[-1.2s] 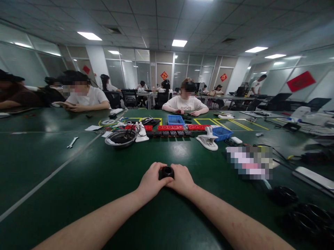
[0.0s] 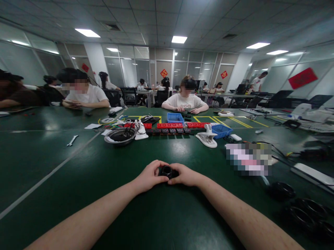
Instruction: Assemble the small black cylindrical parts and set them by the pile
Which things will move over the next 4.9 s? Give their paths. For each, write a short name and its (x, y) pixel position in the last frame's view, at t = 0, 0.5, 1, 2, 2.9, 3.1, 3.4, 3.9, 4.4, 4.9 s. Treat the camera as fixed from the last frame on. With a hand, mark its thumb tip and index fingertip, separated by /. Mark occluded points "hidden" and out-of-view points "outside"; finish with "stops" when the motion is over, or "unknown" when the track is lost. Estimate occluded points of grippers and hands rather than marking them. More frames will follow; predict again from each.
right hand: (169, 184)/(164, 173) (169, 185)/(165, 173) (163, 178)/(169, 169) (170, 182)/(166, 175) (164, 180)/(171, 172) (164, 183)/(166, 169) (169, 182)/(165, 174) (169, 182)/(166, 174) (169, 182)/(168, 174) (164, 180)/(167, 167)

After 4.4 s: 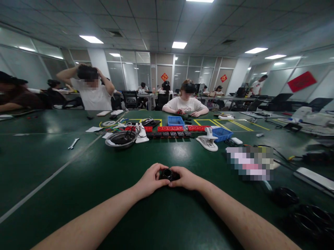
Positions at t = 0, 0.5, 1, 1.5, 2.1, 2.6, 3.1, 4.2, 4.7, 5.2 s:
right hand: (170, 186)/(168, 178) (164, 184)/(167, 171) (170, 189)/(166, 180) (171, 188)/(167, 180) (172, 188)/(168, 179) (164, 183)/(168, 171) (171, 187)/(167, 178) (170, 186)/(167, 179) (167, 186)/(171, 176) (168, 190)/(168, 177)

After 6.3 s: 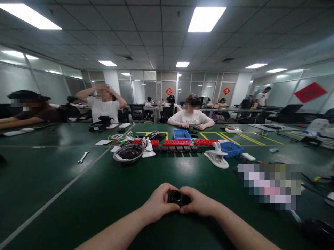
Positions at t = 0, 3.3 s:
right hand: (182, 213)/(178, 202) (184, 204)/(177, 194)

